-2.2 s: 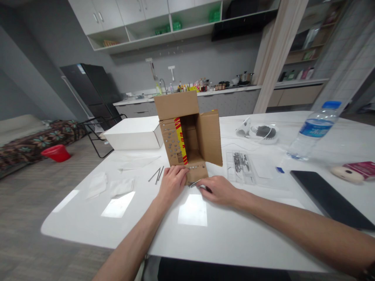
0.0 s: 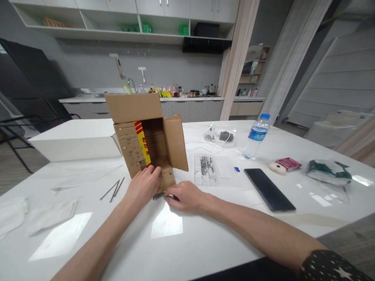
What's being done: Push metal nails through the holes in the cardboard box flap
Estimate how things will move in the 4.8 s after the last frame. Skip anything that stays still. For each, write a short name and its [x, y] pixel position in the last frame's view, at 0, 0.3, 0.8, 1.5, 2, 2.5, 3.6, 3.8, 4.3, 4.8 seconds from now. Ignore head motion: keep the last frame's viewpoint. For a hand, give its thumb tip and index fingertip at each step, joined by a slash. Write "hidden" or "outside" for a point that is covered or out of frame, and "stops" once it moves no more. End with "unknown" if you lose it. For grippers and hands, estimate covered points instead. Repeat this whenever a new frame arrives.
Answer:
left hand: [153, 177]/[158, 176] [154, 177]/[157, 176] [153, 178]/[156, 174] [152, 180]/[154, 180] [143, 186]/[147, 186] [153, 196]/[155, 199] [157, 179]/[161, 177] [156, 178]/[161, 177] [156, 177]/[161, 174] [156, 179]/[159, 177]

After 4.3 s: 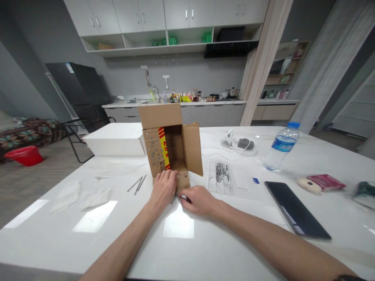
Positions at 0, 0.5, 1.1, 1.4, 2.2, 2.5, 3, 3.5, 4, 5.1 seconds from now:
left hand: [173, 178]/[177, 175] [173, 180]/[176, 178] [171, 182]/[174, 181] [170, 188]/[172, 189] [172, 185]/[172, 187] [172, 179]/[172, 179] [172, 178]/[172, 179] [170, 177]/[170, 177] [169, 185]/[171, 187] [171, 192]/[170, 195]

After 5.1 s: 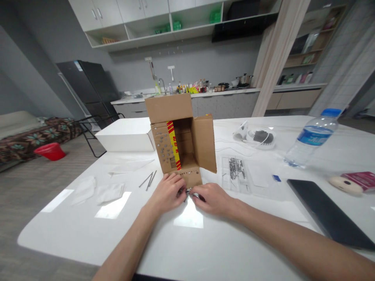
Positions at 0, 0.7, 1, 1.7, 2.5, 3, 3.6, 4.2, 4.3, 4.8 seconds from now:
left hand: [183, 189]/[182, 192] [190, 181]/[195, 179] [190, 183]/[194, 180] [187, 182]/[195, 177] [189, 178]/[194, 172] [188, 177]/[193, 173] [187, 174]/[190, 173] [180, 185]/[182, 186] [179, 187]/[181, 188] [179, 190]/[180, 193]

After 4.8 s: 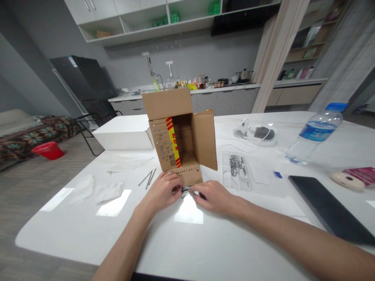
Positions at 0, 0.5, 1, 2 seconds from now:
left hand: [179, 188]/[180, 191] [179, 188]/[181, 189] [177, 183]/[179, 185] [186, 193]/[184, 192]

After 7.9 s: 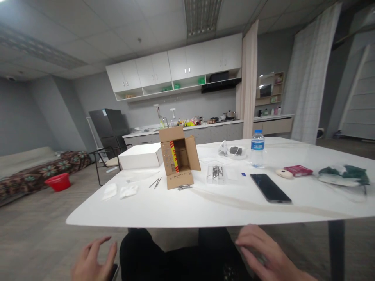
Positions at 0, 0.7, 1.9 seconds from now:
right hand: [245, 249]/[237, 249] [188, 187]/[187, 188] [185, 192]/[185, 193]

